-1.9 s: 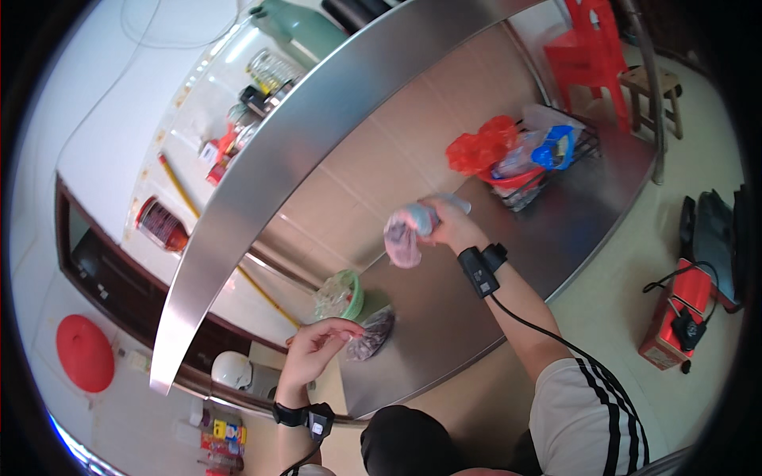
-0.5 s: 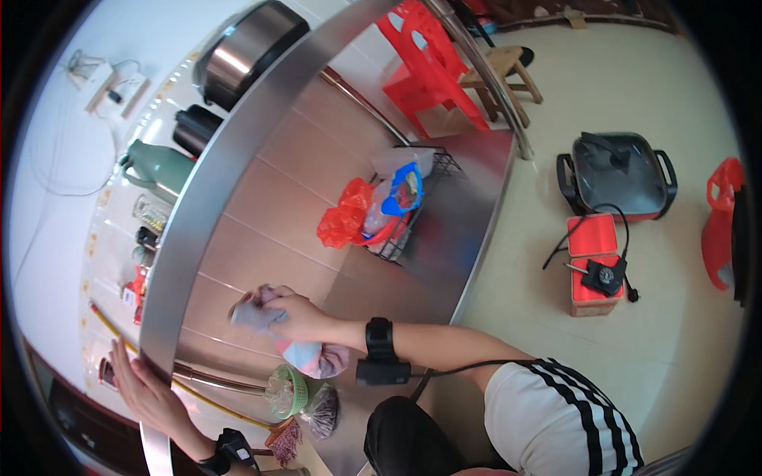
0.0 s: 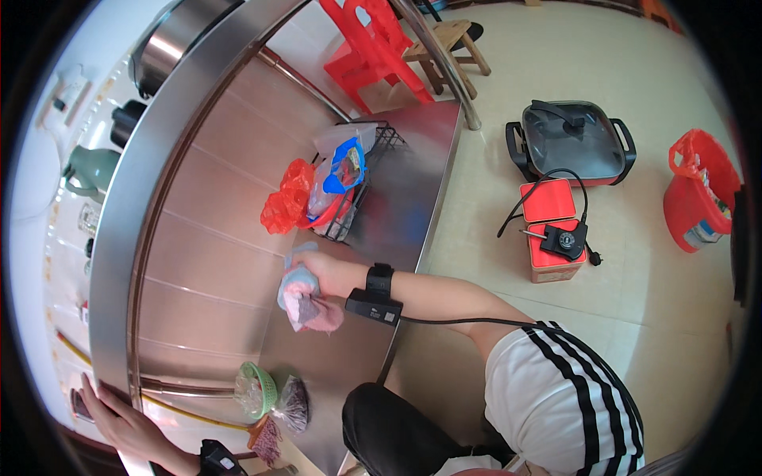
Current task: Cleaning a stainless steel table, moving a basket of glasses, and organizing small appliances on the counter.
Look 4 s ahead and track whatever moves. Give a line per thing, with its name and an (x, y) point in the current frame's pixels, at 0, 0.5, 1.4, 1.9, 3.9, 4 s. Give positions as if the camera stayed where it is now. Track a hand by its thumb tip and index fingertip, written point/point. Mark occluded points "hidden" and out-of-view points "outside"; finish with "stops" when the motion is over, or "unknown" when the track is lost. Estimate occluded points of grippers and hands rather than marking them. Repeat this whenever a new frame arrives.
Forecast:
pink and blue cleaning cloth: (305, 297) (361, 304) (405, 275) (437, 239) (410, 274) (410, 273)
black wire rack with basin and containers: (345, 188) (345, 188) (345, 188) (349, 186) (336, 308) (336, 308)
left hand: (97, 387)/(83, 375) (97, 394)/(89, 387) (324, 289)/(333, 286) (315, 232)/(326, 240) (315, 388)/(318, 378) (316, 388)/(319, 378)
right hand: (288, 263)/(288, 269) (343, 279)/(343, 280) (403, 252)/(396, 251) (436, 220)/(427, 221) (378, 242)/(391, 251) (378, 243)/(390, 251)

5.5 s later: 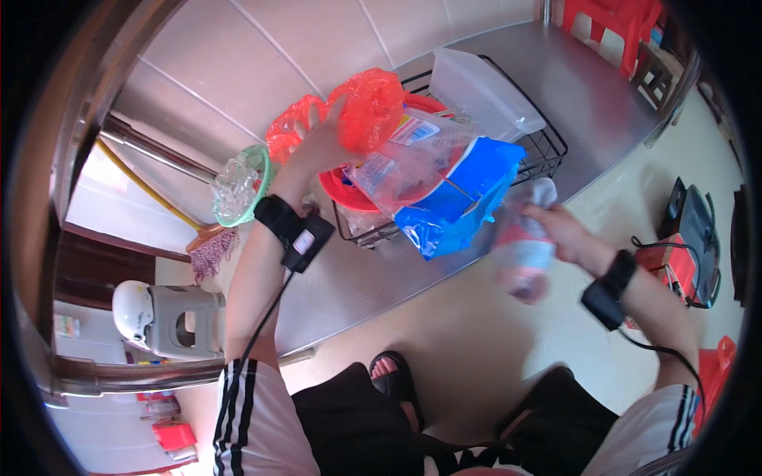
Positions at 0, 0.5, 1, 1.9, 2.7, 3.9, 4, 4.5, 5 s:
pink and blue cleaning cloth: (524, 245) (470, 207) (481, 201) hidden hidden hidden hidden hidden hidden
red plastic bag: (355, 113) (291, 88) (423, 87) (581, 198) (559, 176) (537, 188) (528, 140) (526, 213) (627, 337)
left hand: (356, 161)/(336, 105) (248, 57)/(265, 47) (320, 12)/(377, 7) (558, 230)/(521, 108) (535, 167)/(511, 84) (536, 216)/(533, 164) (504, 186)/(503, 141) (463, 193)/(470, 140) (559, 398)/(530, 283)
right hand: (522, 205)/(517, 204) (471, 161)/(470, 163) (513, 42)/(480, 37) (598, 62)/(561, 56) (592, 91)/(559, 90) (543, 119)/(522, 90) (590, 81)/(571, 49) (598, 195)/(515, 99) (597, 330)/(543, 311)

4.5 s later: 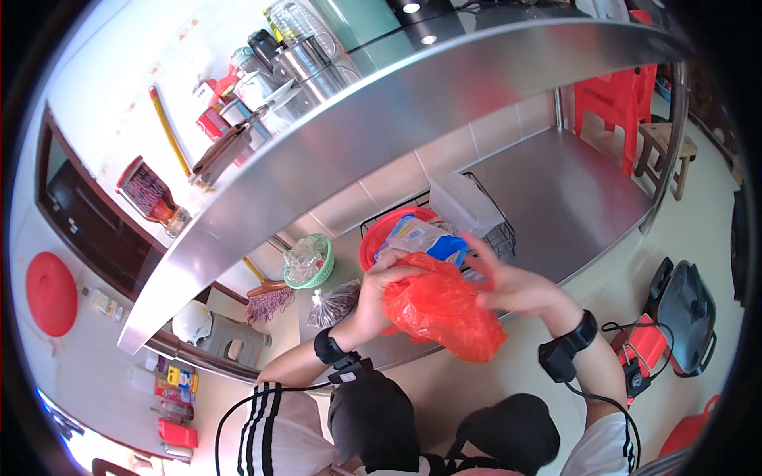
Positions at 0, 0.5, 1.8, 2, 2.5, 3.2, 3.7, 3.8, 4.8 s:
red plastic bag: (441, 306) (481, 368) hidden hidden (76, 429) (126, 373) (140, 403) (136, 394) hidden
left hand: (423, 295)/(428, 271) (444, 387)/(453, 341) unknown
right hand: (470, 300)/(464, 245) (471, 362)/(453, 353) unknown

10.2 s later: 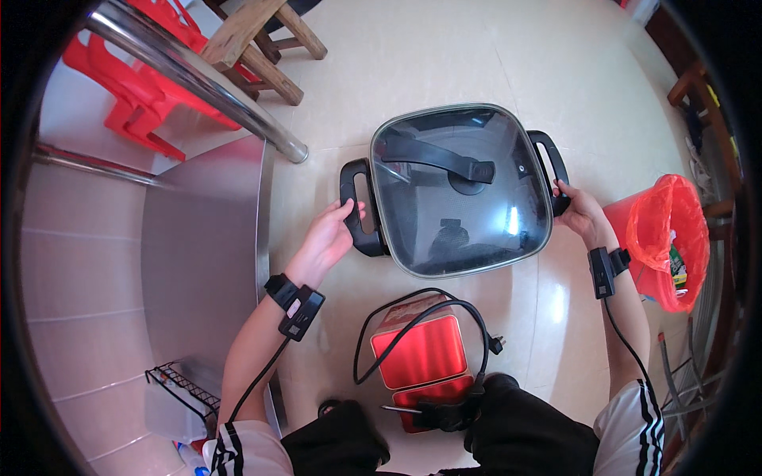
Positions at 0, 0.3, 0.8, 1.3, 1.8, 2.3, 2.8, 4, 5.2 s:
red electric skillet with glass lid: (458, 190) (448, 187) (285, 221) (212, 278) (199, 288) (196, 285) (175, 257) (164, 238) (163, 236)
left hand: (350, 199)/(355, 199) (330, 207)/(333, 207) (171, 269)/(176, 272) (163, 327)/(169, 338) (161, 341)/(168, 348) (161, 343)/(168, 349) (155, 324)/(160, 326) (157, 314)/(161, 309) (160, 309)/(167, 307)
right hand: (561, 180)/(554, 181) (566, 172)/(559, 172) (447, 126)/(429, 133) (241, 192)/(239, 196) (203, 198)/(202, 199) (217, 292)/(219, 290) (187, 250)/(181, 246) (210, 279)/(206, 277) (245, 254)/(240, 255)

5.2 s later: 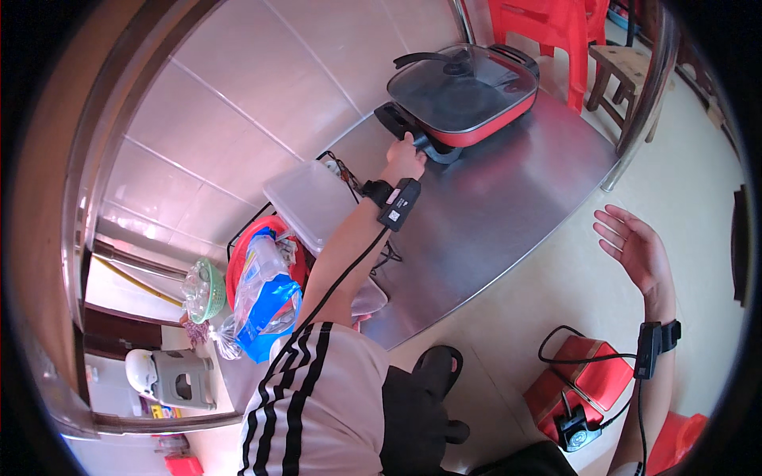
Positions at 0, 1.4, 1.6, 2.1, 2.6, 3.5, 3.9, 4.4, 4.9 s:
red electric skillet with glass lid: (461, 98) (433, 94) (446, 99) (454, 102) stops
black power cord with thermostat plug: (576, 426) (576, 426) (576, 426) (576, 426) (576, 426) (617, 409) (647, 383) (594, 240) (528, 223)
left hand: (406, 132)/(408, 138) (391, 146)/(388, 145) (406, 151)/(388, 143) (417, 130)/(413, 138) (547, 340)/(542, 335) (594, 312)/(605, 300) (624, 224)/(636, 201) (508, 82)/(510, 61) (471, 159)/(464, 144)

